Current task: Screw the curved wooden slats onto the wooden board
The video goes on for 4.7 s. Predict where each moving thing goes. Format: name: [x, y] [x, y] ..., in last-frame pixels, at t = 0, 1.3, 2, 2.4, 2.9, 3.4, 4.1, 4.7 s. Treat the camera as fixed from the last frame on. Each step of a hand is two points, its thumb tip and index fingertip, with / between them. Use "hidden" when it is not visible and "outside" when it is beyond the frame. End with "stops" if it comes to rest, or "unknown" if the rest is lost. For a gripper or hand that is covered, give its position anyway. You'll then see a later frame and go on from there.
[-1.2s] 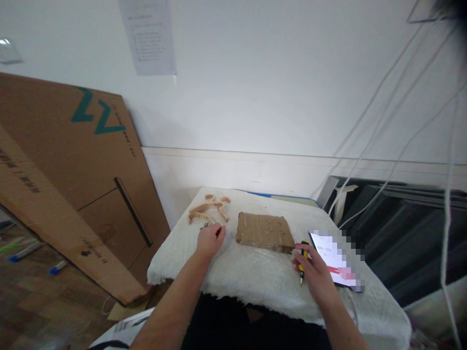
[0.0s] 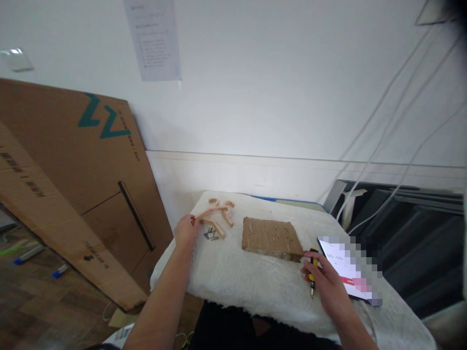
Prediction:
yellow and black screwdriver: [313, 271] [313, 270] [289, 243] [282, 232] [274, 221] [268, 211] [265, 219] [262, 220]
curved wooden slat: [212, 211] [238, 225] [249, 209] [255, 210] [261, 223] [256, 218] [256, 230] [254, 232]
left hand: [197, 218]/[196, 219] [233, 200]/[233, 201] [232, 201]/[233, 205] [242, 205]/[240, 199] [261, 224]/[262, 226] [256, 214]/[250, 221] [254, 221]/[249, 230] [251, 224]/[248, 225]
right hand: [304, 259]/[304, 256] [304, 258]/[304, 255] [278, 246]/[276, 239] [259, 210]/[258, 204] [261, 209]/[259, 212] [260, 211]/[258, 215] [257, 221]/[256, 228] [254, 226]/[255, 231]

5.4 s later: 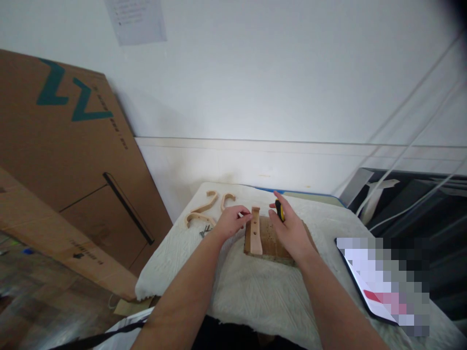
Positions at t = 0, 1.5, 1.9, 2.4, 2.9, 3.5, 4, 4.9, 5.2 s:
yellow and black screwdriver: [280, 211] [272, 213] [281, 211] [285, 208] [284, 206] [272, 204] [271, 205] [267, 200] [264, 198]
small dark screw: hidden hidden [249, 203] [251, 217] [253, 217] [254, 217] [255, 218] stops
left hand: [253, 216]/[253, 219] [222, 224]/[220, 227] [256, 203]/[255, 206] [255, 218]/[254, 219] [257, 219]/[257, 219] [255, 220]/[255, 220] [255, 220]/[254, 220] [254, 222]/[256, 222] [255, 222]/[259, 220]
right hand: [271, 211]/[272, 194] [275, 207]/[271, 203] [286, 201]/[281, 200] [292, 200]/[288, 199] [289, 200]/[286, 197] [272, 206]/[273, 195] [272, 206]/[272, 195] [266, 197]/[272, 181] [264, 189]/[262, 184]

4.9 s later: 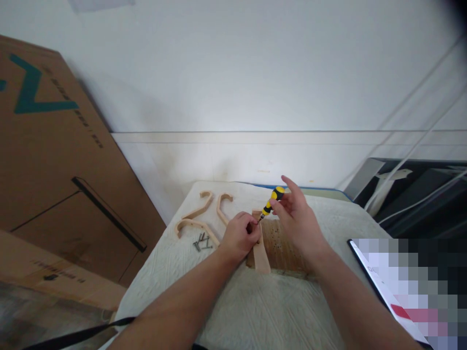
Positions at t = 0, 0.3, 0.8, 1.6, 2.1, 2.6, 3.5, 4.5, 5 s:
left hand: [256, 228]/[258, 227] [258, 228]/[261, 224] [260, 228]/[265, 228] [261, 227]/[265, 231] [263, 227]/[265, 233] [263, 228]/[267, 226] stops
right hand: [270, 200]/[276, 179] [267, 191]/[264, 183] [275, 199]/[273, 187] [265, 205]/[260, 199] [262, 207]/[265, 203] [262, 206]/[263, 208] [262, 204]/[271, 205] [265, 205]/[261, 201] [268, 203]/[267, 195]

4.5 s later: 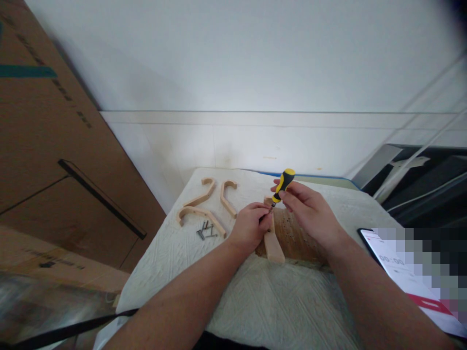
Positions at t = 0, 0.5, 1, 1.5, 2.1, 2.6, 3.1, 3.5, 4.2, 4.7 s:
yellow and black screwdriver: [282, 187] [290, 188] [286, 186] [291, 188] [299, 184] [300, 186] [297, 191] [294, 190] [292, 191] [298, 190]
curved wooden slat: [271, 233] [271, 233] [272, 233] [272, 233] [274, 233] [283, 231] [274, 232] stops
right hand: [277, 191]/[272, 187] [282, 189]/[278, 181] [277, 191]/[280, 191] [280, 190]/[278, 187] [291, 181]/[288, 186] [291, 183]/[291, 187] [286, 191]/[287, 193] [283, 191]/[284, 193] [281, 192]/[281, 194] [290, 185]/[288, 189]

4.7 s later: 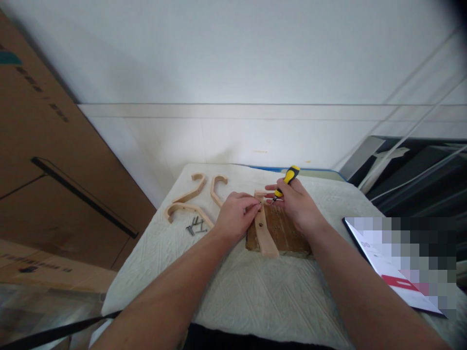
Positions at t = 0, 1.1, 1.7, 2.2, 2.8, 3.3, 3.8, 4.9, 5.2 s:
yellow and black screwdriver: [285, 183] [275, 183] [273, 181] [268, 181] [268, 181] [268, 181] [273, 182] stops
left hand: [260, 205]/[262, 209] [260, 209]/[263, 213] [260, 210]/[263, 208] [262, 209]/[265, 209] [261, 209]/[265, 208] [267, 216]/[264, 207] stops
right hand: [277, 178]/[276, 182] [267, 183]/[265, 188] [263, 181]/[264, 188] [269, 182]/[260, 186] [265, 184]/[264, 181] [264, 188]/[265, 180] [261, 187]/[266, 180] [266, 183]/[277, 183] [274, 179]/[275, 183]

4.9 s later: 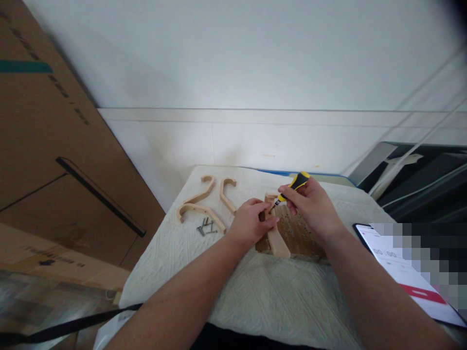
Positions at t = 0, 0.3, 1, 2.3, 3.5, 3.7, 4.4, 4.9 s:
right hand: [278, 186]/[288, 187] [287, 183]/[287, 187] [284, 184]/[288, 188] [287, 183]/[285, 181] [289, 189]/[284, 185] [289, 188]/[285, 186] [279, 189]/[288, 188] [285, 185]/[283, 188]

